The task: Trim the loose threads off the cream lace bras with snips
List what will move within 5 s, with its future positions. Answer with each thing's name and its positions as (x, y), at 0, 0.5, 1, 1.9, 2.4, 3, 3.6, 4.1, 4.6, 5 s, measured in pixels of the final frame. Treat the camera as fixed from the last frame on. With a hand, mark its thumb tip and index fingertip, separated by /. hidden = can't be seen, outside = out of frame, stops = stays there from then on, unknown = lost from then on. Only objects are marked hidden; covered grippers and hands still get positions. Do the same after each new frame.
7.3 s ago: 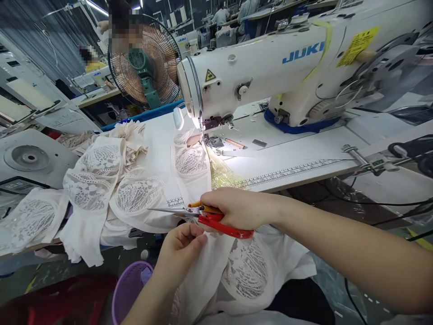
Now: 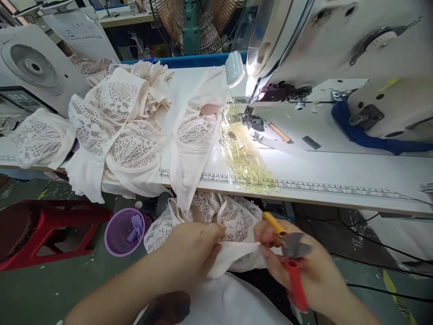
red and orange scissors: (289, 254) (278, 246) (255, 243) (288, 261) (284, 216) (252, 233) (248, 247) (262, 250) (269, 261) (265, 262)
cream lace bra: (233, 255) (236, 245) (207, 249) (228, 258) (250, 260) (220, 237) (216, 240) (217, 241) (219, 246) (222, 245)
left hand: (215, 244)/(220, 245) (213, 240)/(213, 246) (187, 228)/(196, 232) (231, 221)/(235, 185) (249, 226)/(256, 195) (215, 200)/(206, 203) (202, 203)/(197, 203) (200, 203)/(194, 204) (198, 206)/(193, 204) (210, 203)/(209, 209)
right hand: (258, 246)/(265, 245) (255, 251)/(258, 246) (246, 244)/(264, 249) (271, 255)/(275, 258) (254, 218)/(264, 216) (245, 238)/(242, 226) (251, 253)/(255, 252) (249, 248)/(258, 251) (250, 256)/(258, 261) (252, 265)/(254, 267)

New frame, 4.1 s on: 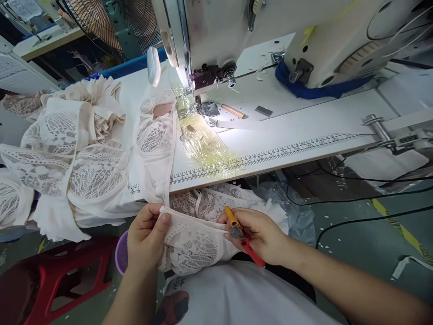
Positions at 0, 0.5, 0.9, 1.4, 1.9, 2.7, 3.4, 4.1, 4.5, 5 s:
red and orange scissors: (239, 235) (246, 243) (244, 245) (281, 205) (256, 191) (265, 223) (264, 220) (257, 255) (270, 237) (277, 224)
cream lace bra: (194, 243) (196, 247) (198, 246) (217, 253) (222, 254) (214, 251) (209, 252) (187, 257) (177, 259) (178, 255)
left hand: (167, 213)/(165, 215) (167, 216)/(164, 214) (175, 210)/(177, 215) (222, 216)/(216, 227) (230, 222)/(224, 232) (220, 214)/(215, 219) (210, 210)/(205, 216) (155, 223)/(156, 227) (133, 233)/(133, 235) (137, 224)/(137, 223)
right hand: (228, 237)/(236, 237) (229, 244)/(238, 246) (234, 252)/(237, 253) (248, 215)/(241, 211) (226, 209)/(230, 204) (250, 246)/(269, 231) (240, 243)/(246, 221) (251, 249)/(247, 258) (256, 240)/(260, 244) (262, 219)/(264, 220)

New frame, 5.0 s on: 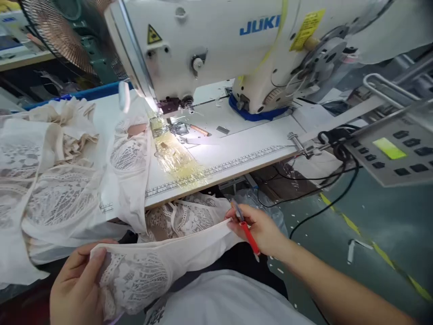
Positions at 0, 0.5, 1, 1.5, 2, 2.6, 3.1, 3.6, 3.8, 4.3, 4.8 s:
red and orange scissors: (244, 227) (234, 150) stops
cream lace bra: (152, 271) (139, 262) (137, 266) (131, 275) (133, 295) (144, 296) (149, 285) (153, 282) (151, 277) (144, 268) (143, 267)
left hand: (109, 244)/(110, 244) (102, 235)/(104, 234) (97, 258)/(98, 262) (78, 283)/(74, 283) (81, 292)/(76, 295) (98, 275)/(104, 274) (110, 268)/(102, 271) (117, 265)/(115, 267) (114, 262)/(111, 265) (101, 272)/(110, 267) (95, 272)/(102, 276)
right hand: (229, 223)/(231, 223) (229, 147)/(242, 147) (160, 244)/(162, 239) (171, 248)/(175, 254) (184, 259)/(189, 263) (178, 257)/(170, 268) (179, 250)/(179, 259) (188, 245)/(186, 252) (179, 247)/(180, 252) (176, 249)/(173, 251) (176, 248)/(166, 245)

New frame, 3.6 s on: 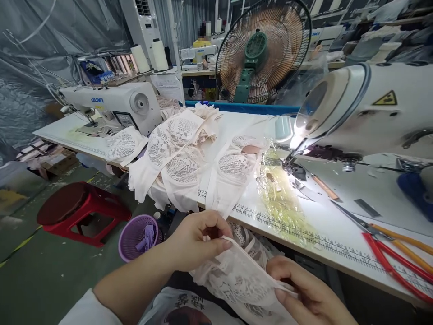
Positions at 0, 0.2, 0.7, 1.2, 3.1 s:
cream lace bra: (240, 282) (244, 277) (238, 264) (244, 264) (239, 274)
left hand: (231, 244)/(227, 243) (224, 238)/(223, 239) (206, 234)/(220, 239) (212, 233)/(216, 240) (197, 264)/(225, 271)
right hand: (275, 284)/(271, 289) (270, 278)/(270, 283) (268, 277)/(265, 276) (273, 277)/(267, 266) (271, 311)/(276, 320)

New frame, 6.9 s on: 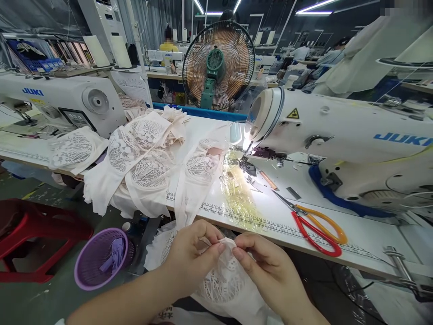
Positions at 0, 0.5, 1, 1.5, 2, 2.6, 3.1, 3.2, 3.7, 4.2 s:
red and orange scissors: (306, 219) (306, 219) (306, 219) (306, 219) (306, 219) (307, 217) (326, 241) (330, 246) (295, 284) (293, 281)
cream lace bra: (225, 280) (228, 281) (222, 271) (233, 270) (243, 269) (246, 267) (247, 270) (250, 270) (251, 273) (248, 274)
left hand: (225, 245)/(215, 251) (229, 244)/(226, 248) (230, 232)/(225, 234) (244, 233)/(242, 235) (254, 234)/(243, 236) (260, 231)/(249, 237) (255, 239)/(250, 241) (254, 241)/(252, 242) (258, 243)/(249, 243) (258, 246)/(247, 245)
right hand: (235, 249)/(231, 253) (235, 246)/(232, 252) (239, 269)/(245, 273) (249, 262)/(254, 271) (252, 244)/(257, 252) (311, 231)/(304, 227) unknown

